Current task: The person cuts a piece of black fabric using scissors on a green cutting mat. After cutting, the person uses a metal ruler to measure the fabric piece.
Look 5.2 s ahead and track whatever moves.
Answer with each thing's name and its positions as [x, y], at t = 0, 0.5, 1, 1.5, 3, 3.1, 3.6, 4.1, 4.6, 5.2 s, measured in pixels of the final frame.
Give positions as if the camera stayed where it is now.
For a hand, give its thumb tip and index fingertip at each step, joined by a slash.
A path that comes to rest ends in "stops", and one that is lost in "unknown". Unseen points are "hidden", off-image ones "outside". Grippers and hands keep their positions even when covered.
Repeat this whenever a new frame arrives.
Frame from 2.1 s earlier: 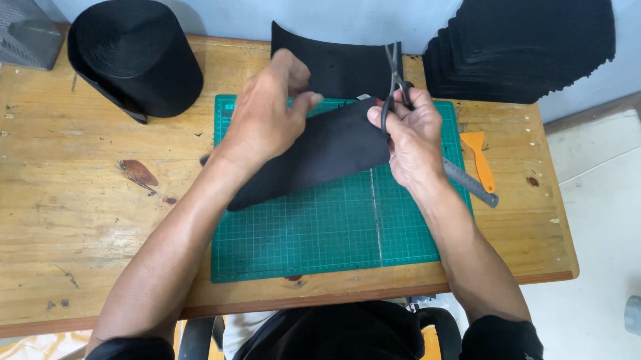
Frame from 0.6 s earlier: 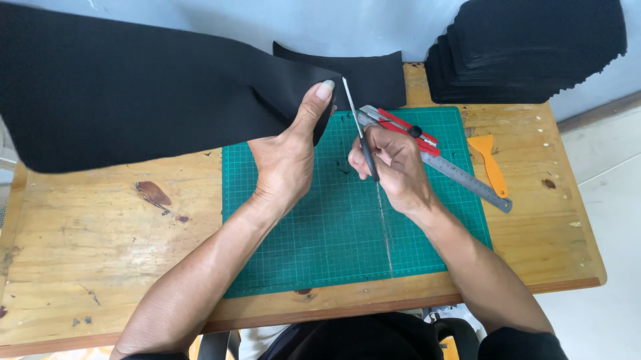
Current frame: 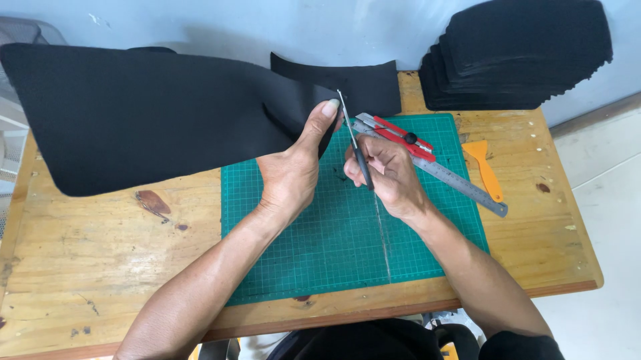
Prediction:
long black fabric piece: [175, 112] [173, 104] [173, 106] [197, 121] [191, 128] [191, 129] [193, 128] [193, 121] [190, 109] [187, 88]
left hand: [337, 104]/[327, 98] [337, 106]/[325, 97] [339, 110]/[322, 96] [340, 108]/[317, 99] [338, 112]/[335, 127] [339, 114]/[336, 128] [347, 119]/[339, 132] [350, 125]/[344, 139] [343, 125]/[340, 135] [343, 112]/[333, 114]
right hand: [340, 167]/[349, 178] [338, 165]/[351, 179] [338, 164]/[349, 178] [333, 167]/[338, 179] [332, 166]/[335, 182] [333, 166]/[336, 182] [333, 168]/[335, 183] [337, 168]/[335, 183] [340, 167]/[338, 185] [342, 166]/[341, 185]

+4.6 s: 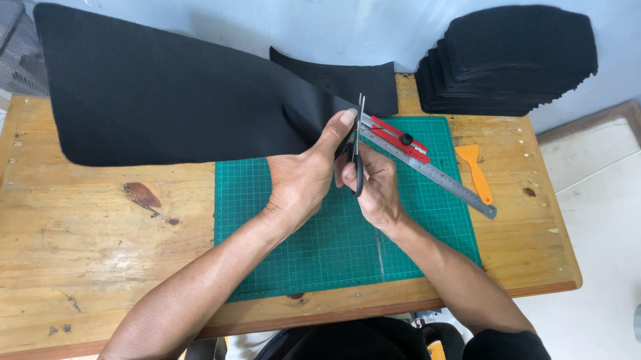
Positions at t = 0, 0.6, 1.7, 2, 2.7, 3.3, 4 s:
long black fabric piece: [190, 98] [189, 76] [219, 56] [223, 56] [238, 52] [253, 50] [262, 48]
left hand: [347, 122]/[343, 131] [348, 109]/[336, 111] [352, 103]/[327, 89] [347, 104]/[323, 87] [345, 111]/[318, 78] [331, 112]/[315, 73] [330, 115]/[318, 76]

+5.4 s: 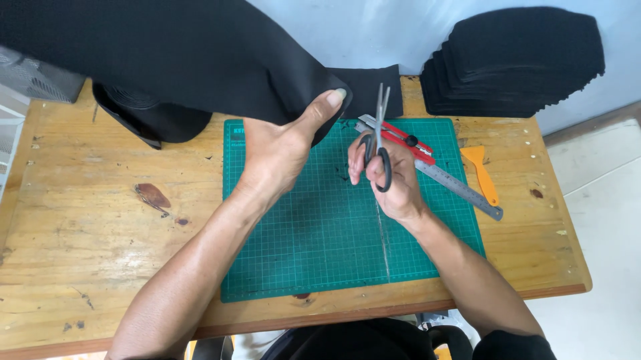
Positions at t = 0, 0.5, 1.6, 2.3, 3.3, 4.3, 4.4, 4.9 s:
long black fabric piece: [175, 55] [179, 83] [184, 104] [183, 89] [180, 81] [195, 60] [195, 61] [207, 59]
black-handled scissors: [378, 139] [363, 147] [357, 149] stops
left hand: [349, 85]/[316, 77] [350, 106]/[328, 89] [348, 116]/[332, 107] [345, 121]/[328, 104] [352, 124]/[338, 105] [350, 110]/[332, 95] [349, 108]/[332, 93] [351, 102]/[332, 93]
right hand: [372, 161]/[357, 171] [350, 167]/[345, 181] [343, 168]/[341, 181] [342, 168]/[342, 185] [346, 172]/[345, 188] [351, 171]/[349, 188] [349, 170]/[350, 187] [346, 169]/[350, 187]

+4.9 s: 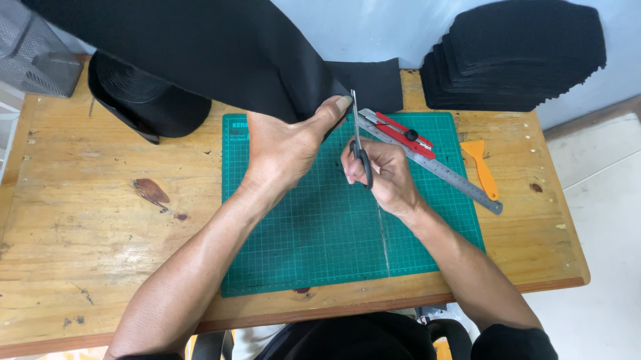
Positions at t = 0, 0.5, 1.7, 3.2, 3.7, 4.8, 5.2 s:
long black fabric piece: [205, 50] [157, 75] [194, 98] [207, 111] [211, 113] [211, 106] [211, 102]
black-handled scissors: [359, 142] [396, 116] [349, 141] [345, 142] [344, 143] [350, 137] [347, 138]
left hand: [352, 95]/[332, 85] [329, 76]/[317, 72] [350, 97]/[324, 87] [342, 93]/[317, 89] [347, 103]/[328, 100] [346, 98]/[326, 93] [345, 95]/[325, 93]
right hand: [346, 163]/[351, 181] [387, 135]/[367, 152] [331, 157]/[333, 175] [328, 155]/[331, 170] stops

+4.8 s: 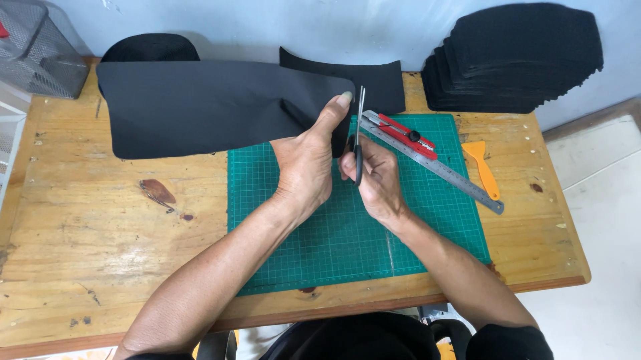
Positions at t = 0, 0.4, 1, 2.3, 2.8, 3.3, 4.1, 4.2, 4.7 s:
long black fabric piece: [222, 107] [222, 103] [225, 108] [226, 113] [226, 114] [227, 109] [229, 106] [229, 105] [223, 94]
left hand: [355, 99]/[334, 95] [354, 97]/[333, 95] [353, 98]/[334, 97] [348, 100]/[342, 115] [356, 105]/[341, 109] [355, 103]/[343, 112] [352, 103]/[339, 109] [352, 104]/[339, 109] [355, 100]/[337, 95]

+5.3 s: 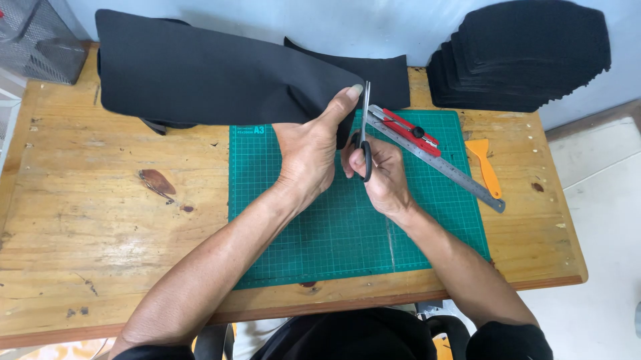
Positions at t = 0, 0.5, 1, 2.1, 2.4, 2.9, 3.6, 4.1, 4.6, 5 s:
long black fabric piece: [226, 78] [224, 75] [224, 71] [224, 62] [224, 60] [220, 48] [244, 45] [250, 43] [255, 43] [261, 42]
left hand: [360, 96]/[340, 91] [358, 94]/[338, 88] [359, 95]/[337, 88] [363, 88]/[340, 89] [361, 89]/[341, 89] [355, 86]/[331, 73] [355, 85]/[334, 77] [353, 84]/[333, 87] [352, 81]/[334, 86] [348, 84]/[332, 91]

